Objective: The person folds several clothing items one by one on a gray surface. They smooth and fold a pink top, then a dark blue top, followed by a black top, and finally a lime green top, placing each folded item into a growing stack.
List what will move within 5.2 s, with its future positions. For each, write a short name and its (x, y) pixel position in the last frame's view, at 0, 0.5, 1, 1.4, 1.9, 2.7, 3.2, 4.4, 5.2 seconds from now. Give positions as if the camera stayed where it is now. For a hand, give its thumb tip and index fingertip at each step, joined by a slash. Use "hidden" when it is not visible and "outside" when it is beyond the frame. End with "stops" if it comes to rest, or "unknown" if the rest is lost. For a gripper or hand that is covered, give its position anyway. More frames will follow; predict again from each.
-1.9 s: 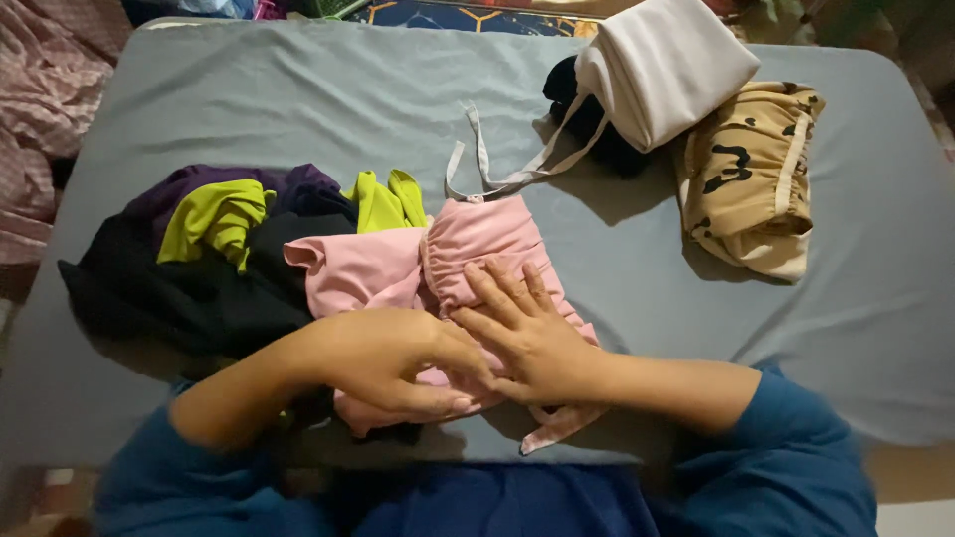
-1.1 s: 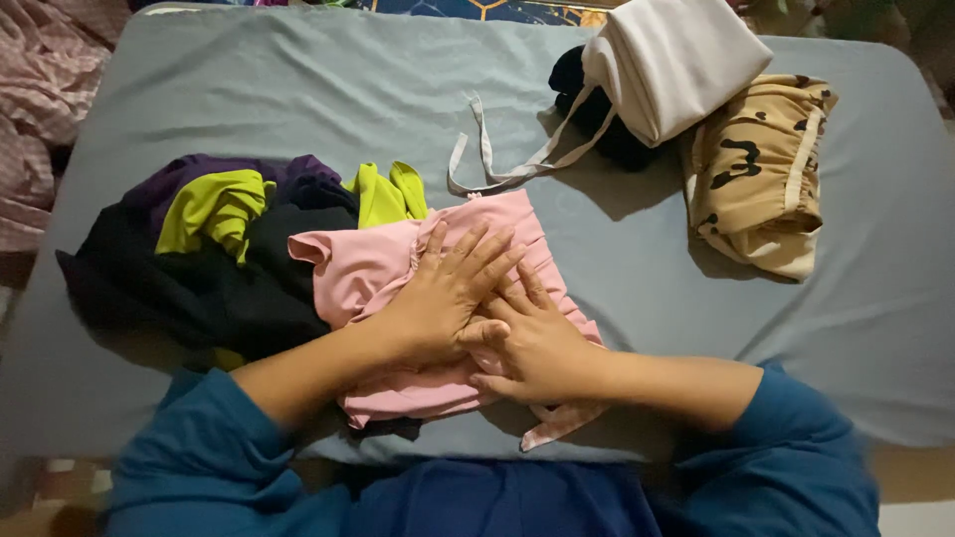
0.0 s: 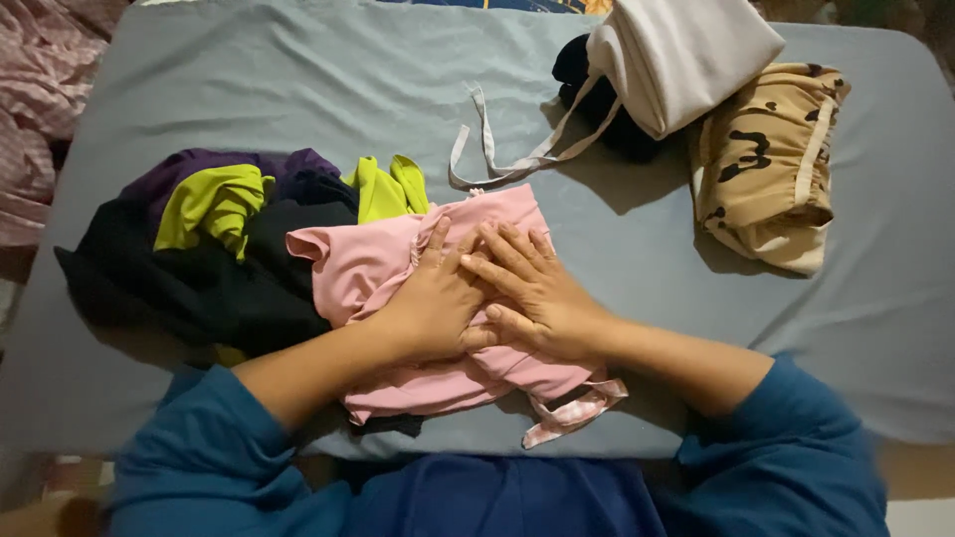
pink top: (460, 303) (461, 304) (461, 304) (461, 305) (465, 305) (551, 271) (519, 278) (505, 286) (506, 286)
left hand: (501, 329)/(510, 254) (507, 338)/(501, 261) (510, 339)/(510, 256) (510, 342)/(509, 259) (513, 346)/(521, 255) (512, 329)/(532, 261) (452, 227)/(482, 234) (509, 298)/(492, 218) (506, 296)/(494, 220)
right hand: (490, 314)/(468, 258) (489, 304)/(473, 242) (492, 297)/(485, 223) (504, 269)/(501, 208) (540, 259)/(543, 246) (588, 237)/(609, 168) (550, 320)/(521, 278) (500, 322)/(495, 218) (501, 324)/(506, 211)

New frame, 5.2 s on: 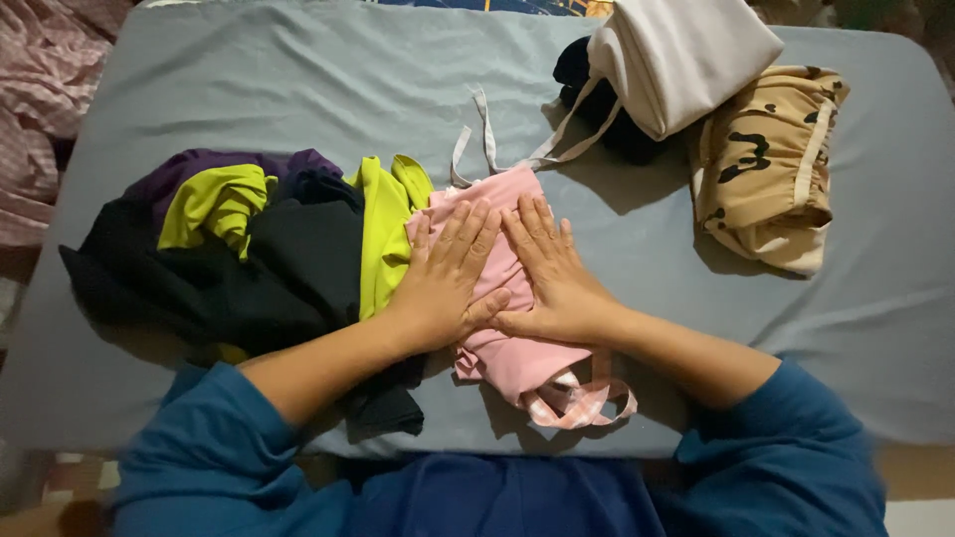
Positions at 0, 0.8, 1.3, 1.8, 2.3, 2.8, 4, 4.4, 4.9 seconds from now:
pink top: (506, 286) (507, 286) (507, 286) (506, 287) (505, 287) (505, 287) (517, 291) (521, 289) (525, 273)
right hand: (502, 324)/(507, 212) (499, 324)/(507, 211) (497, 323)/(506, 212) (498, 323)/(505, 213) (497, 323)/(504, 213) (498, 323)/(505, 214) (529, 259)/(531, 243) (521, 289)/(540, 203) (532, 261)/(538, 198)

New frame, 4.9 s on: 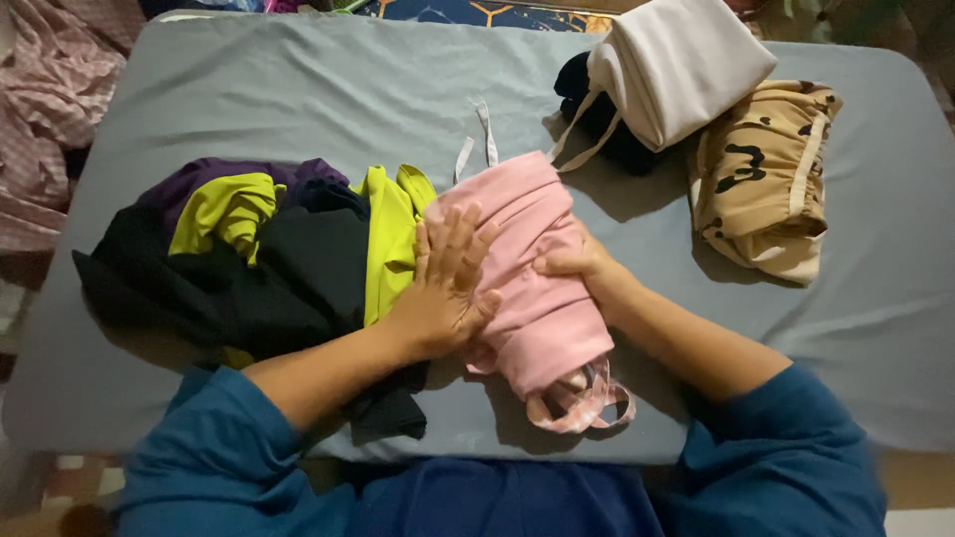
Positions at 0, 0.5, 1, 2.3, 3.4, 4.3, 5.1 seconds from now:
pink top: (527, 279) (540, 187) (491, 73) (491, 96) stops
dark navy blue garment: (328, 198) (328, 198) (328, 198) (346, 206) (402, 221) (444, 261) (522, 254)
left hand: (499, 297)/(495, 229) (501, 294)/(494, 225) (503, 301)/(493, 229) (376, 228)/(328, 178) (461, 277)/(477, 270) (497, 335)/(507, 340) (493, 317)/(489, 262)
right hand: (534, 268)/(539, 206) (575, 189)/(582, 143) (522, 49)/(519, 22) (519, 283)/(512, 240) (516, 289)/(517, 226) (519, 296)/(506, 283) (639, 187)/(660, 181)

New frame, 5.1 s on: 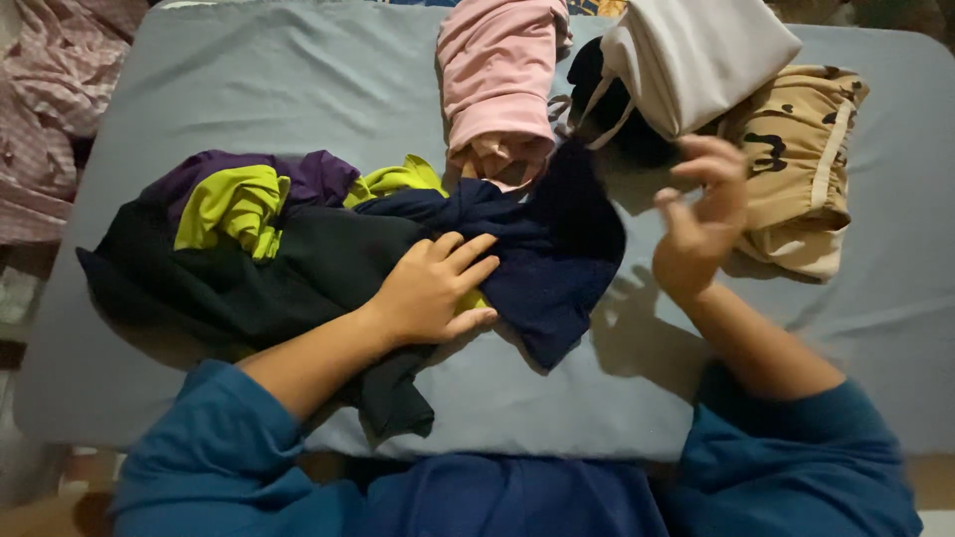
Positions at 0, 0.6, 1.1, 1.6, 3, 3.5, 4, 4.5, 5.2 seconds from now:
dark navy blue garment: (530, 251) (522, 249) (521, 249) (522, 249) (516, 241) (582, 214) (554, 240) (548, 249) (658, 199)
left hand: (500, 313)/(496, 258) (494, 303)/(494, 258) (494, 302)/(494, 257) (493, 301)/(494, 256) (476, 274)/(477, 271) (446, 257)/(459, 194) (431, 252)/(467, 210) (489, 305)/(504, 289) (439, 255)/(433, 230)
right hand: (653, 181)/(675, 175) (525, 287)/(518, 253) (526, 288)/(518, 255) (527, 287)/(517, 255) (566, 283)/(532, 231) (697, 184)/(660, 184) (627, 209)/(620, 169) (514, 324)/(506, 277) (754, 169)/(764, 151)

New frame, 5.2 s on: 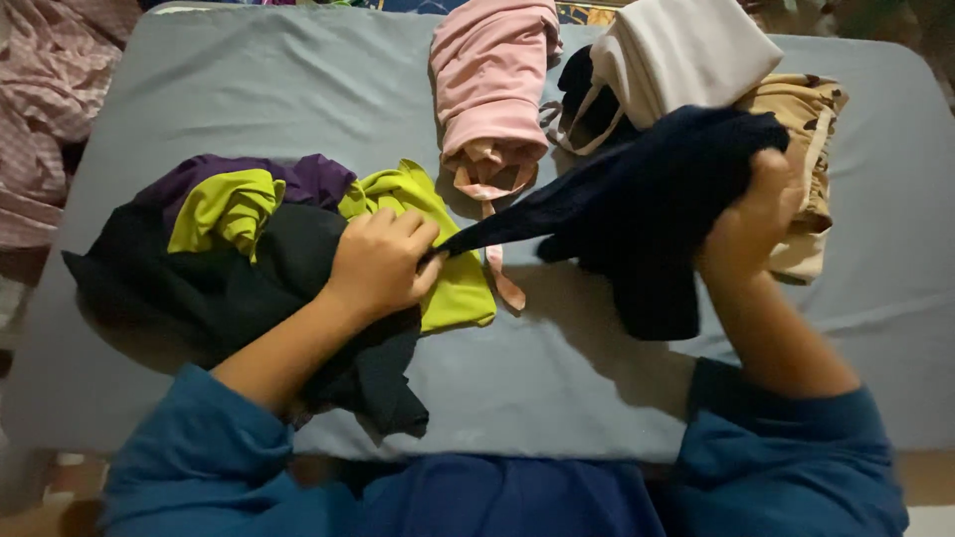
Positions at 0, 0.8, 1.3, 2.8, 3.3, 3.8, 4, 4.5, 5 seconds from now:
dark navy blue garment: (649, 201) (551, 257) (558, 256) (550, 176) (531, 259) stops
left hand: (436, 257)/(430, 232) (485, 304)/(481, 259) (478, 281)/(478, 268) (354, 216)/(362, 182) (373, 195)/(370, 170) (464, 310)/(458, 259) (464, 300)/(461, 250) stops
right hand: (741, 173)/(750, 156) (558, 299)/(587, 277) (612, 332)/(612, 294) (808, 135)/(819, 103) (700, 179)/(702, 163) (595, 223)/(623, 222) (578, 213)/(608, 215) stops

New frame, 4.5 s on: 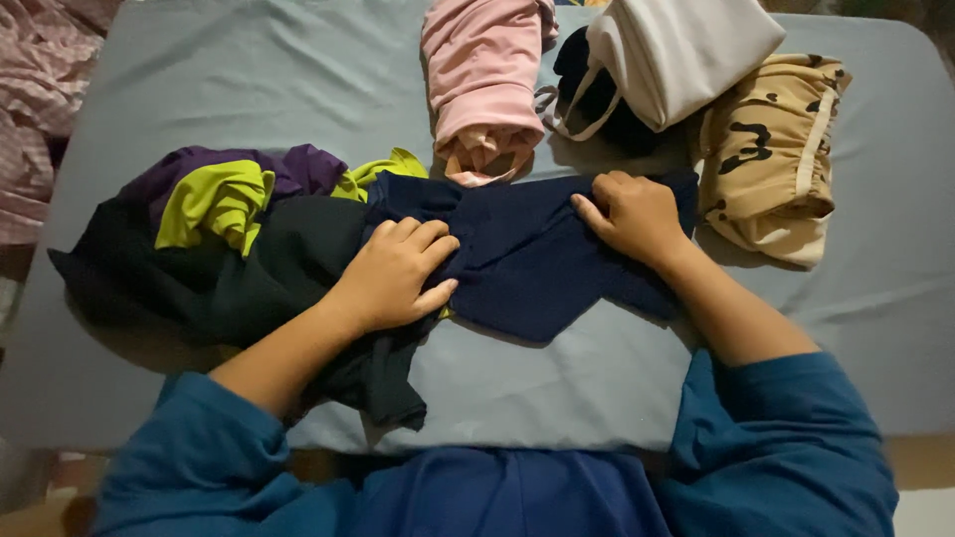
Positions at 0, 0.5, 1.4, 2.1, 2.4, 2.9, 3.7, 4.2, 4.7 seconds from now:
right hand: (575, 201)/(608, 204) (575, 201)/(607, 205) (576, 200)/(607, 203) (576, 202)/(608, 206) (576, 201)/(608, 205) (577, 201)/(608, 205) (596, 207)/(618, 205) (678, 246)/(666, 166) (696, 219)/(687, 192)

